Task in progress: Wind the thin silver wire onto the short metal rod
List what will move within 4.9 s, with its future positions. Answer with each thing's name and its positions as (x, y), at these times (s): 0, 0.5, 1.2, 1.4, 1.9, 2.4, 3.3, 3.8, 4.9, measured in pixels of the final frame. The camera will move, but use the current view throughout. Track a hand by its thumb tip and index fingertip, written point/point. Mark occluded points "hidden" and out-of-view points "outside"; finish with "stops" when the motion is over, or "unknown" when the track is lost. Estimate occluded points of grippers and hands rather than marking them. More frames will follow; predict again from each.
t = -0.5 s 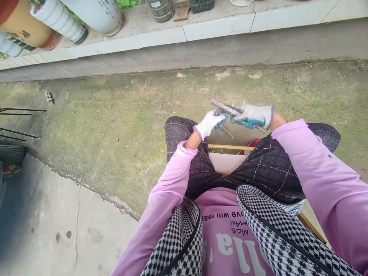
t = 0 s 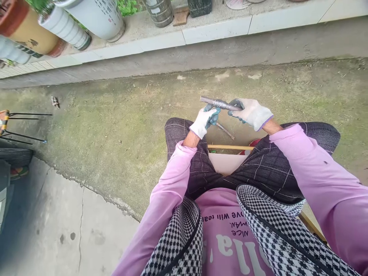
short rod with silver wire coil: (227, 106) (240, 90) (252, 80) (248, 87) (242, 98) (242, 113) (241, 114) (258, 77) (237, 122)
thin silver wire: (218, 107) (228, 97) (235, 99) (225, 122) (231, 105) (233, 115) (233, 116) (240, 91) (228, 119)
small thin wooden stick: (225, 130) (220, 136) (215, 137) (216, 135) stops
left hand: (224, 109)/(218, 107) (225, 104)/(223, 115) (222, 120)/(222, 123) (215, 110)/(215, 112) (228, 119)/(231, 119) (227, 122)/(232, 121) (230, 119)/(233, 124) (227, 106)/(229, 111) (226, 115)/(225, 115)
right hand: (228, 115)/(230, 112) (237, 98)/(240, 99) (244, 93)/(250, 93) unknown

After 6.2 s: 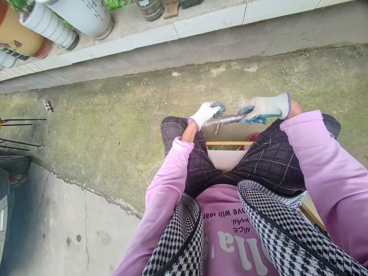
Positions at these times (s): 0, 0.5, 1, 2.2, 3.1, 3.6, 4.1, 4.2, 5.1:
short rod with silver wire coil: (236, 119) (239, 87) (237, 103) (249, 74) (243, 67) (234, 84) (242, 63) (250, 50) (250, 47)
thin silver wire: (225, 115) (229, 95) (226, 96) (239, 76) (233, 73) (225, 82) (232, 73) (236, 67) (235, 64)
small thin wooden stick: (218, 126) (217, 127) (213, 120) (221, 102) (216, 96) (212, 99) (214, 99) stops
left hand: (221, 111)/(223, 110) (228, 109)/(228, 110) (219, 89)/(221, 90) (234, 80)/(237, 82) (226, 81)/(229, 82) (221, 80)/(222, 79) (225, 85)/(229, 84) (225, 85)/(228, 84) (224, 80)/(225, 78)
right hand: (233, 125)/(241, 123) (240, 96)/(239, 97) (241, 109)/(245, 108) (247, 85)/(252, 83) (244, 77)/(245, 77) (234, 93)/(239, 93) (241, 76)/(245, 72) (245, 65)/(249, 59) (244, 62)/(250, 57)

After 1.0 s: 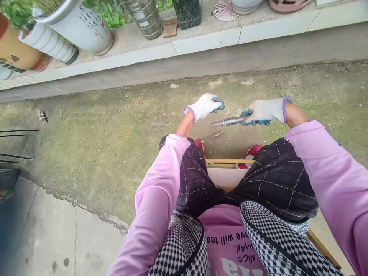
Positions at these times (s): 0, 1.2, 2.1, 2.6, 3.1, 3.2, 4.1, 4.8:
short rod with silver wire coil: (237, 120) (247, 92) (241, 85) (233, 103) (240, 81) (247, 71) (247, 68) (237, 89)
thin silver wire: (225, 113) (237, 93) (232, 91) (224, 101) (231, 91) (235, 86) (233, 83) (227, 92)
small thin wooden stick: (213, 137) (220, 118) (215, 113) (212, 115) (214, 115) (213, 116) (215, 116) (217, 118)
left hand: (219, 107)/(221, 108) (233, 98)/(236, 100) (225, 99)/(228, 100) (220, 98)/(221, 97) (224, 102)/(228, 102) (225, 102)/(228, 102) (223, 98)/(224, 97) (222, 99)/(224, 99)
right hand: (240, 126)/(244, 125) (245, 102)/(251, 100) (243, 94)/(244, 94) (234, 113)/(238, 111) (240, 93)/(243, 90) (243, 84)/(246, 79) (242, 82)/(248, 77) (240, 98)/(240, 97)

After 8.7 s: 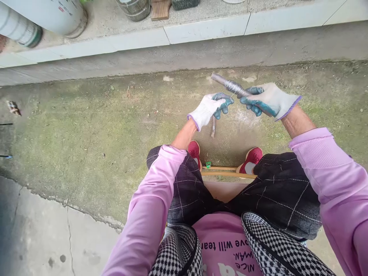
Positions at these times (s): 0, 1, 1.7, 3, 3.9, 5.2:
short rod with silver wire coil: (240, 92) (256, 73) (246, 86) (235, 121) (234, 126) (246, 83)
thin silver wire: (231, 94) (242, 91) (235, 95) (224, 112) (225, 115) (235, 94)
left hand: (231, 101)/(232, 103) (227, 110)/(230, 112) (228, 107)/(229, 107) (219, 103)/(221, 103) (220, 107)/(223, 107) (227, 109)/(228, 110)
right hand: (236, 104)/(238, 101) (250, 93)/(252, 88) (242, 99)/(246, 94) (239, 134)/(242, 126) (233, 136)/(240, 132) (241, 98)/(244, 94)

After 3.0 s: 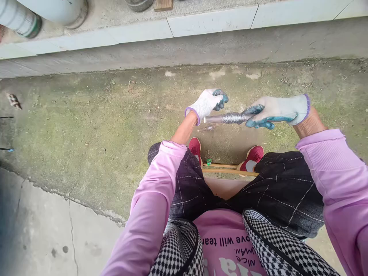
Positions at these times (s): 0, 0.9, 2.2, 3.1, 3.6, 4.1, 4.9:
short rod with silver wire coil: (239, 118) (237, 124) (252, 80) (254, 79) (239, 120) (247, 87) (243, 95)
thin silver wire: (228, 109) (229, 112) (239, 90) (240, 89) (230, 113) (236, 94) (234, 96)
small thin wooden stick: (210, 125) (212, 121) (216, 121) (216, 121) (213, 122) (217, 121) hidden
left hand: (223, 100)/(225, 100) (224, 104)/(227, 104) (231, 106)/(232, 107) (229, 107)/(233, 108) (224, 107)/(226, 108) (228, 107)/(232, 109) (227, 105)/(231, 102)
right hand: (243, 132)/(246, 124) (236, 134)/(244, 130) (246, 95)/(249, 91) (244, 95)/(251, 89) (237, 131)/(243, 126) (239, 103)/(242, 98) (243, 109)/(244, 105)

